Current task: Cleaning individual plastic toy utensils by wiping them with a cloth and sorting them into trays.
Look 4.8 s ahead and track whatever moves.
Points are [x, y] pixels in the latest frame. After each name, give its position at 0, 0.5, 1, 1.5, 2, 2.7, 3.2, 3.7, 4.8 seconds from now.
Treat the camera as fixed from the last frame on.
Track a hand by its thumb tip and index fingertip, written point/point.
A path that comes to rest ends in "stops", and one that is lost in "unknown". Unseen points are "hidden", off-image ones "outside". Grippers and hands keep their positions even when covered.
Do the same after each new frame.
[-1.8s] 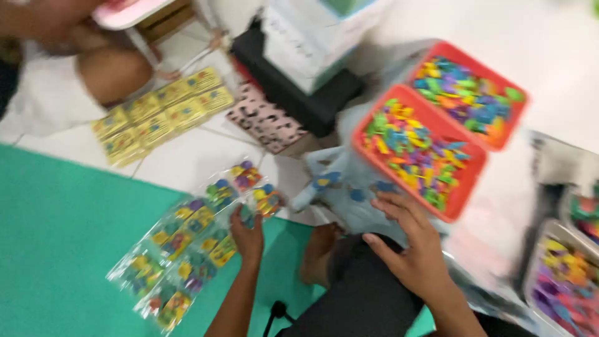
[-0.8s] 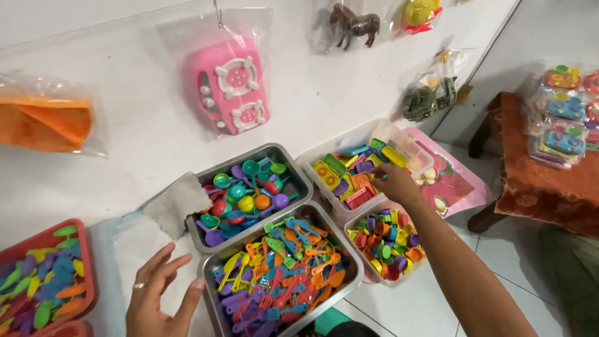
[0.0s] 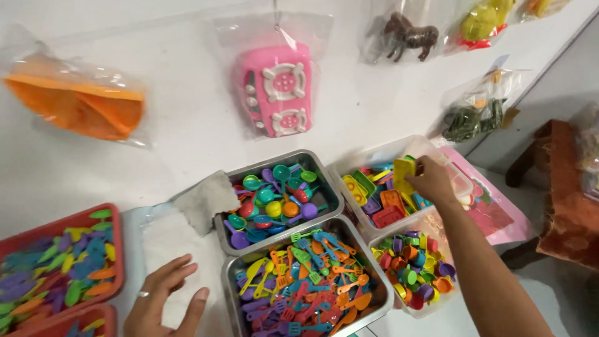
yellow toy stove: [404, 175] [325, 218] [346, 206] [366, 215] [319, 212] [351, 224] [376, 233] [364, 233] [362, 234]
grey and purple cloth: [207, 200] [207, 200] [386, 171] [397, 207] [308, 197] [356, 208] [378, 226] [389, 238] [388, 237]
left hand: [203, 299]/[194, 272] [309, 205]/[321, 192] [335, 189]/[344, 185] [362, 187]/[368, 177] [317, 179]/[304, 173] [352, 192]/[360, 194] [366, 198]/[370, 185] [388, 217]/[378, 205] [384, 223]/[369, 220]
right hand: [410, 179]/[416, 169] [349, 240]/[341, 205] [403, 180]/[396, 171] [406, 211]/[401, 192] [356, 238]/[345, 218] [362, 226]/[364, 213] [393, 245]/[389, 221] [413, 230]/[400, 221] [417, 236]/[406, 206]

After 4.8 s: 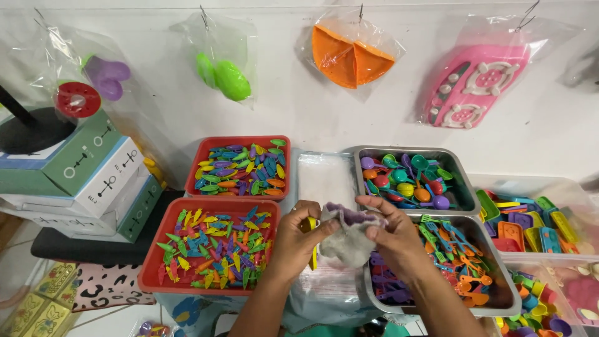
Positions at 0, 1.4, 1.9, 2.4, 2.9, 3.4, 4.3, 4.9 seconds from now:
yellow toy stove: [314, 242] [325, 256] [324, 248] [294, 220] [303, 228] [305, 217] [318, 249] [295, 222]
grey and purple cloth: [348, 235] [330, 226] [338, 217] [312, 243] [321, 240] [323, 242] [341, 235] [307, 253]
left hand: [335, 225]/[320, 224] [299, 206]/[332, 197] [304, 204]/[331, 209] [266, 196]/[297, 175] [273, 202]/[309, 175] [285, 225]/[312, 176] [314, 223]/[328, 185] [264, 204]/[291, 177]
right hand: [366, 234]/[357, 201] [337, 258]/[320, 228] [344, 250]/[333, 220] [317, 277]/[305, 244] [324, 260]/[314, 235] [327, 269]/[316, 236] [340, 245]/[337, 228] [312, 284]/[300, 252]

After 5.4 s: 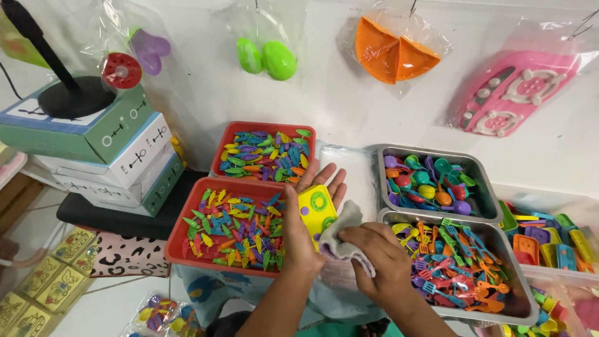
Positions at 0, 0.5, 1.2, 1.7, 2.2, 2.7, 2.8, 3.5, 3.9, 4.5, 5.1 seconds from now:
yellow toy stove: [318, 215] [329, 214] [321, 211] [325, 221] [347, 249] [316, 213] [311, 214] [370, 247] [358, 214] [366, 214] [369, 215]
grey and purple cloth: [345, 240] [342, 238] [336, 236] [347, 224] [356, 213] [338, 231] [334, 237] [392, 222] [398, 220] [374, 233] [376, 235]
left hand: [286, 188]/[319, 160] [301, 187]/[338, 169] [284, 192]/[329, 169] [298, 188]/[345, 175] [330, 210]/[333, 202] [292, 185]/[320, 176] [286, 187]/[312, 177] [367, 217]/[382, 241] [349, 201]/[363, 182] [346, 210]/[371, 212] [351, 211]/[379, 217]
right hand: [352, 259]/[342, 236] [345, 261]/[339, 238] [337, 273]/[326, 243] [345, 261]/[339, 217] [352, 244]/[344, 210] [353, 271]/[329, 227] [351, 271]/[325, 235] [388, 227]/[390, 210] [388, 223]/[396, 207] [381, 252]/[367, 219] [380, 247]/[370, 216]

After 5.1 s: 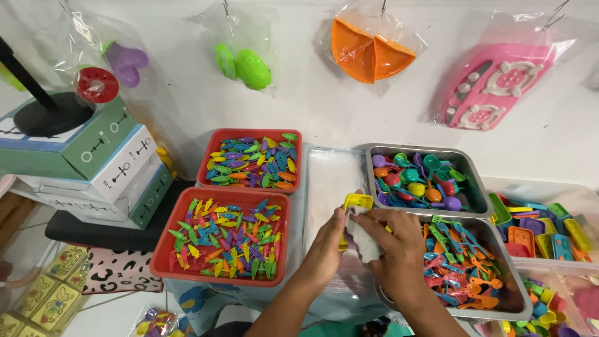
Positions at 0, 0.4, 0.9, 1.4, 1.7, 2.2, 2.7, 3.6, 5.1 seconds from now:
yellow toy stove: [355, 215] [333, 209] [343, 213] [341, 204] [349, 199] [330, 201] [335, 203] [350, 206] [359, 227]
grey and purple cloth: [362, 235] [369, 233] [358, 233] [350, 238] [360, 255] [358, 238] [357, 242] [355, 242] [378, 232]
left hand: [336, 212]/[366, 217] [309, 202]/[336, 199] [325, 208]/[347, 223] [319, 207]/[339, 207] [339, 214]/[350, 183] [310, 199]/[330, 193] [310, 199]/[348, 193] [331, 207]/[350, 180] [349, 219]/[366, 194]
right hand: [368, 247]/[355, 217] [362, 246]/[363, 212] [366, 250]/[352, 215] [354, 252]/[342, 220] [358, 230]/[351, 225] [369, 256]/[350, 220] [348, 258]/[342, 224] [355, 254]/[344, 222] [369, 242]/[365, 212]

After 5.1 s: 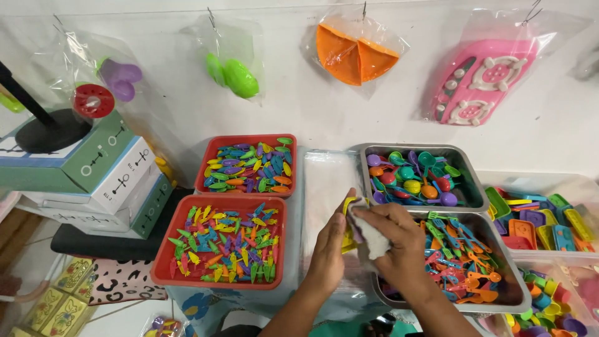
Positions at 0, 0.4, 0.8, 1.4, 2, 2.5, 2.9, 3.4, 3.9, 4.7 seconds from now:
yellow toy stove: [349, 225] [348, 221] [346, 217] [343, 209] [339, 206] [345, 212] [350, 214] [343, 208] [348, 222] [335, 217]
grey and purple cloth: [369, 229] [370, 222] [362, 227] [366, 231] [351, 241] [353, 231] [356, 227] [345, 247] [374, 228] [366, 230]
left hand: [338, 217]/[356, 193] [337, 216]/[358, 199] [328, 215]/[345, 209] [324, 207]/[338, 197] [322, 208]/[340, 210] [323, 211]/[351, 219] [332, 211]/[358, 224] [323, 207]/[339, 215] [353, 224]/[351, 203] [334, 209]/[322, 185]
right hand: [361, 239]/[355, 210] [380, 237]/[363, 201] [364, 247]/[352, 207] [369, 240]/[357, 207] [354, 255]/[342, 226] [358, 242]/[345, 216] [360, 239]/[348, 208] [353, 258]/[329, 230] [368, 236]/[362, 205] [360, 228]/[361, 236]

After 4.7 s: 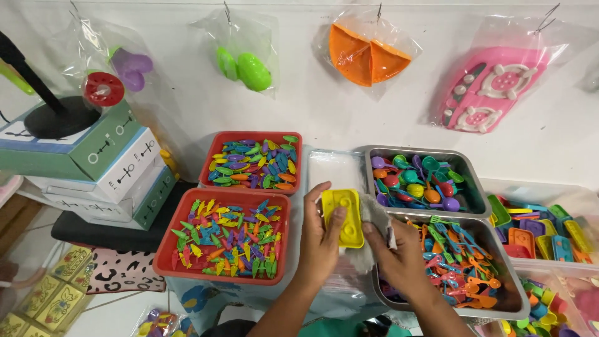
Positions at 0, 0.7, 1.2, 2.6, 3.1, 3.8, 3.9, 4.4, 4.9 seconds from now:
yellow toy stove: [343, 218] [313, 207] [332, 202] [333, 212] [318, 204] [319, 209] [328, 214] [345, 244] [306, 207]
grey and purple cloth: [373, 232] [331, 249] [343, 233] [350, 229] [339, 234] [341, 227] [345, 225] [366, 217] [333, 239]
left hand: [342, 210]/[331, 185] [287, 195]/[312, 173] [309, 202]/[336, 185] [314, 202]/[336, 180] [296, 202]/[320, 178] [293, 196]/[323, 170] [305, 201]/[334, 176] [336, 209]/[360, 213] [279, 192]/[304, 173]
right hand: [367, 230]/[367, 238] [349, 266]/[324, 229] [350, 268]/[327, 221] [352, 249]/[345, 221] [348, 265]/[328, 234] [348, 257]/[336, 219] [349, 254]/[338, 217] [362, 250]/[346, 204] [347, 272]/[322, 233]

